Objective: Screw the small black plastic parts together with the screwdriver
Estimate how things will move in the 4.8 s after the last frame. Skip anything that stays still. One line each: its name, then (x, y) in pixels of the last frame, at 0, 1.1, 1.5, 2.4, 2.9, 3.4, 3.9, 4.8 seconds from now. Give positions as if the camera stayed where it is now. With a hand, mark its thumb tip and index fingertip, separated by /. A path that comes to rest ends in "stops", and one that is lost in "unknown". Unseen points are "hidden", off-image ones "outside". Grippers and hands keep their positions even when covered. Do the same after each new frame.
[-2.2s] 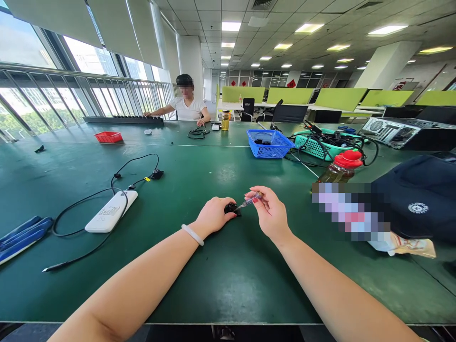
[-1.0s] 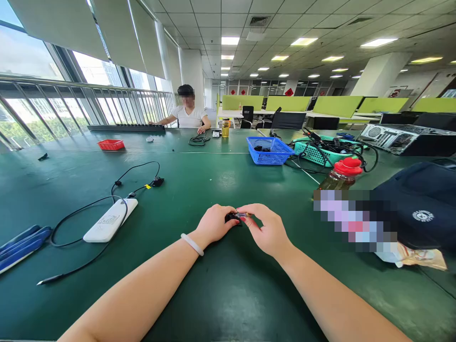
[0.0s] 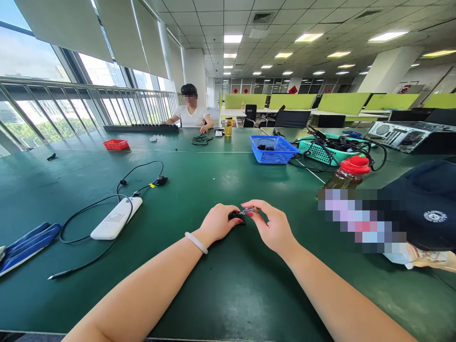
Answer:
small clear-handled screwdriver: (249, 210) (252, 211) (246, 220) (254, 212) (254, 211) (253, 212) (247, 222) (232, 241)
right hand: (251, 211)/(244, 208) (257, 210)/(250, 208) (246, 220)/(239, 221) (257, 212)/(251, 205) (256, 211)/(251, 206) (256, 212)/(251, 210) (250, 223)/(243, 224) (232, 252)/(228, 261)

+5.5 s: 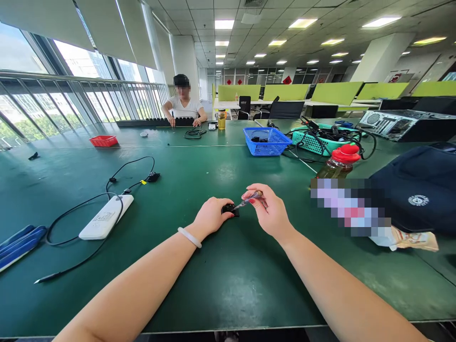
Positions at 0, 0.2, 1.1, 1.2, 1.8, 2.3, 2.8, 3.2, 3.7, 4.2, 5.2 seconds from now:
small clear-handled screwdriver: (247, 200) (244, 208) (246, 202) (246, 200) (249, 198) (238, 200) (250, 199) (244, 197) (251, 196) (253, 190) (257, 194)
black plastic housing: (230, 210) (230, 209) (231, 207) (231, 207) (230, 209) (230, 212) (232, 211) (231, 210) (231, 207) (144, 197) (144, 197)
left hand: (232, 213)/(233, 205) (233, 212)/(234, 206) (232, 213)/(233, 197) (232, 213)/(232, 193) (233, 216)/(234, 196) (232, 219)/(236, 209) (233, 218)/(238, 205) (234, 218)/(239, 206) (232, 210)/(237, 200) (223, 207)/(222, 202) (204, 209)/(214, 205)
right hand: (252, 198)/(247, 192) (247, 207)/(239, 209) (247, 202)/(243, 201) (248, 200)/(245, 198) (252, 197)/(249, 187) (240, 200)/(232, 188) (252, 197)/(246, 187) (241, 200)/(240, 193) (255, 192)/(254, 186) (251, 191)/(252, 189) (260, 189)/(261, 185)

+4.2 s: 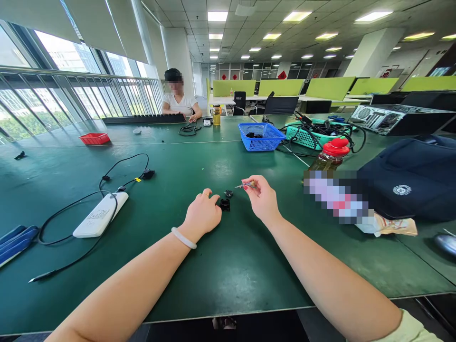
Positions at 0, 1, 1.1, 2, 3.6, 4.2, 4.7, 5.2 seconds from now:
small clear-handled screwdriver: (247, 184) (250, 188) (250, 188) (247, 189) (244, 193) stops
black plastic housing: (224, 204) (224, 204) (224, 204) (224, 204) (224, 204) (224, 204) (141, 193) (143, 190)
left hand: (218, 202)/(217, 198) (200, 205)/(209, 201) (175, 198)/(186, 194) unknown
right hand: (244, 186)/(246, 184) (253, 183)/(254, 179) (252, 183)/(254, 180) (249, 185)/(250, 180) (246, 187)/(246, 183) stops

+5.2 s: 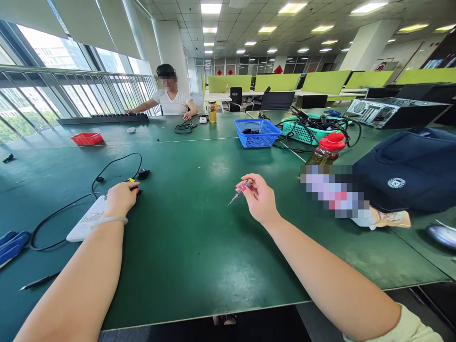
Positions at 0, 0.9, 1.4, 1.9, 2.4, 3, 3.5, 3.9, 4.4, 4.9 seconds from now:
small clear-handled screwdriver: (241, 192) (241, 192) (239, 192) (239, 193) (240, 193) (234, 201) (230, 204) (222, 221) (230, 205) (221, 222)
black plastic housing: (137, 192) (137, 189) (137, 187) (137, 189) (140, 191) (225, 210) (221, 210) (218, 207) (222, 210) (218, 208)
right hand: (242, 186)/(241, 181) (240, 188)/(239, 182) (240, 188)/(238, 183) (239, 188)/(238, 183) (240, 188)/(238, 182) (236, 202)/(230, 200) (233, 205)/(224, 204) (228, 217)/(216, 224) (235, 205)/(223, 205) (222, 219)/(215, 225)

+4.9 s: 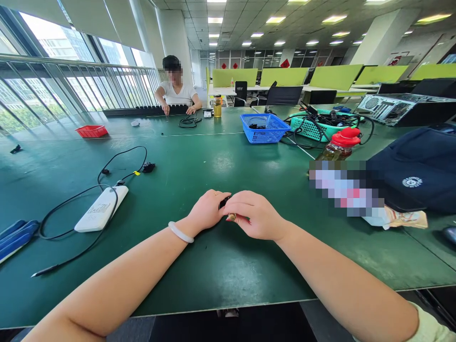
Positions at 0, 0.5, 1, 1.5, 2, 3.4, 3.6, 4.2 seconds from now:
small clear-handled screwdriver: (230, 216) (243, 194) (240, 206) (241, 193) (241, 194) (223, 233) (223, 231) (238, 199)
right hand: (232, 212)/(224, 218) (248, 191)/(241, 185) (235, 206)/(233, 208) (246, 192)/(237, 186) (243, 194)/(236, 193) (221, 241)/(222, 244) (223, 240)/(222, 244) (240, 199)/(233, 201)

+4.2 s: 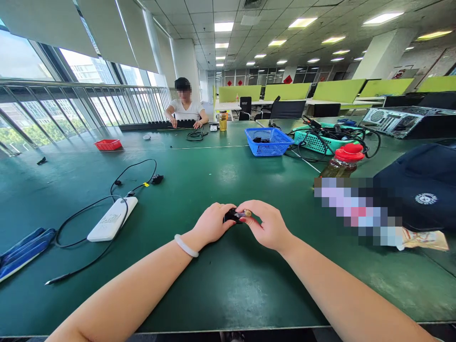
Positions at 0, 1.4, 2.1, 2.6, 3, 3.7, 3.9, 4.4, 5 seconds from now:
small clear-handled screwdriver: (242, 214) (258, 198) (247, 202) (240, 202) (255, 200) (244, 206) (245, 205) (247, 205) (267, 192)
right hand: (244, 214)/(238, 216) (262, 192)/(259, 192) (247, 202)/(242, 191) (232, 206)/(235, 205) (256, 195)/(254, 193) (244, 206)/(240, 205) (242, 204)/(241, 203) (246, 203)/(243, 204) (275, 184)/(274, 177)

